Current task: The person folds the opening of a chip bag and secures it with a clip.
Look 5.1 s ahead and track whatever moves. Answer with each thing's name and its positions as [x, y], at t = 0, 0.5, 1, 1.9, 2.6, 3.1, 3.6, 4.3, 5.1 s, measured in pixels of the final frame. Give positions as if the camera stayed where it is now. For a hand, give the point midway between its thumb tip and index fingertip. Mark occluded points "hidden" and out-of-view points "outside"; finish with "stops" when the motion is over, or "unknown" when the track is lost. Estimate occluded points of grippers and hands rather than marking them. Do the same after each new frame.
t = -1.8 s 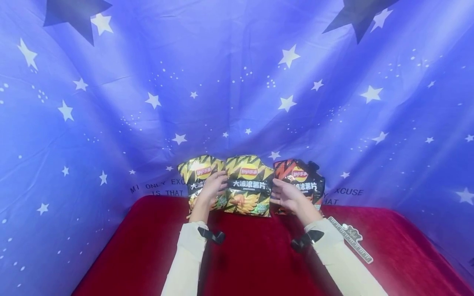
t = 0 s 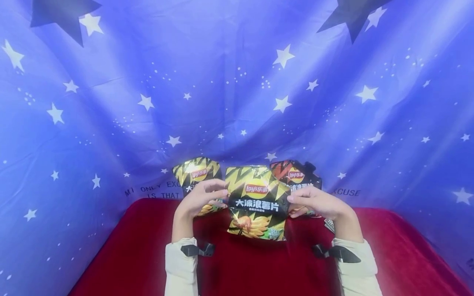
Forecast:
yellow and black Lay's chip bag: [257, 204] [253, 217] stops
left hand: [234, 191] [230, 207] [229, 208] [261, 185] [264, 190] [262, 189] [261, 188] [260, 189] [256, 192]
right hand: [296, 207] [291, 219] [287, 217] [280, 211] [269, 201] [274, 202] [280, 206] stops

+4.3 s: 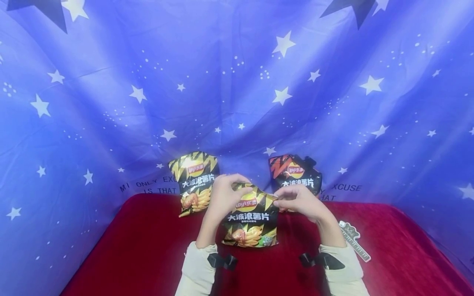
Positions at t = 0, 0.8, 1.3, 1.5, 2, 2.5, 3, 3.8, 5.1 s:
left hand: [258, 186] [254, 189] [251, 191] [253, 190] [257, 190] [256, 191] [255, 194] [254, 195] [253, 190]

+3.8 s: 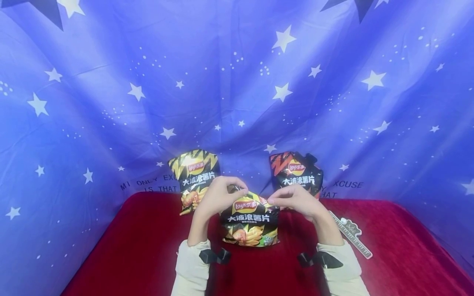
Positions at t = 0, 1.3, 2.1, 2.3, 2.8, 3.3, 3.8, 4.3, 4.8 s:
clear clip with piano-key pattern: [350, 234] [350, 234] [350, 234] [350, 234] [350, 234] [350, 234] [350, 234] [346, 229] [341, 230]
right hand: [275, 202] [272, 199] [275, 201] [274, 201] [275, 201] [298, 187] [347, 199] [351, 223] [354, 227]

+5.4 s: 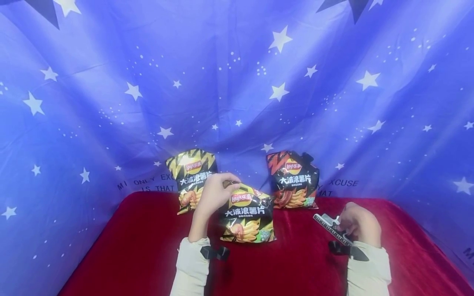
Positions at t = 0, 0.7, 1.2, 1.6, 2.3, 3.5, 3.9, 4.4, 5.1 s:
clear clip with piano-key pattern: [333, 229] [299, 199] [300, 167] [290, 147] [284, 152] [277, 162] [272, 172] [263, 180] [260, 185]
right hand: [347, 229] [310, 197] [314, 175] [311, 171] [307, 171] [302, 173] [293, 176] [281, 182] [274, 184]

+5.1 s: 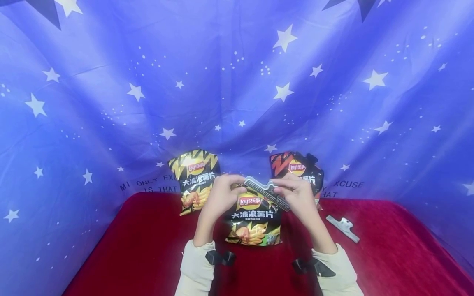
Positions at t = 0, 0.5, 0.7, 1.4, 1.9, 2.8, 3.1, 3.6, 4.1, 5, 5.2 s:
left hand: [254, 186] [253, 187] [254, 187] [253, 189] [254, 189] [255, 189] [258, 189] [257, 187] [257, 185] [226, 178] [226, 190]
right hand: [278, 185] [277, 186] [278, 186] [276, 189] [275, 188] [275, 189] [276, 189] [276, 190] [278, 188] [286, 204] [286, 203]

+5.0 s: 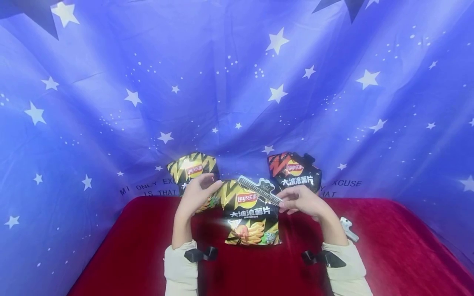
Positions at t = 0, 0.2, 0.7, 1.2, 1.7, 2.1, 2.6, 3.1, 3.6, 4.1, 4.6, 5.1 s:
yellow and black Lay's chip bag: [251, 212] [250, 212] [250, 202] [251, 196] [252, 183] [250, 179] [250, 181] stops
clear clip with piano-key pattern: [261, 189] [261, 189] [265, 182] [265, 175] [266, 163] [262, 161] [263, 165] stops
left hand: [224, 180] [224, 192] [228, 185] [228, 178] [229, 170] [229, 169] [233, 173] [236, 175] [235, 171] [235, 172] [203, 164] [174, 174]
right hand: [284, 204] [284, 204] [286, 196] [289, 189] [289, 175] [283, 174] [282, 176] [283, 177] [283, 177] [283, 178] [275, 163] [233, 161]

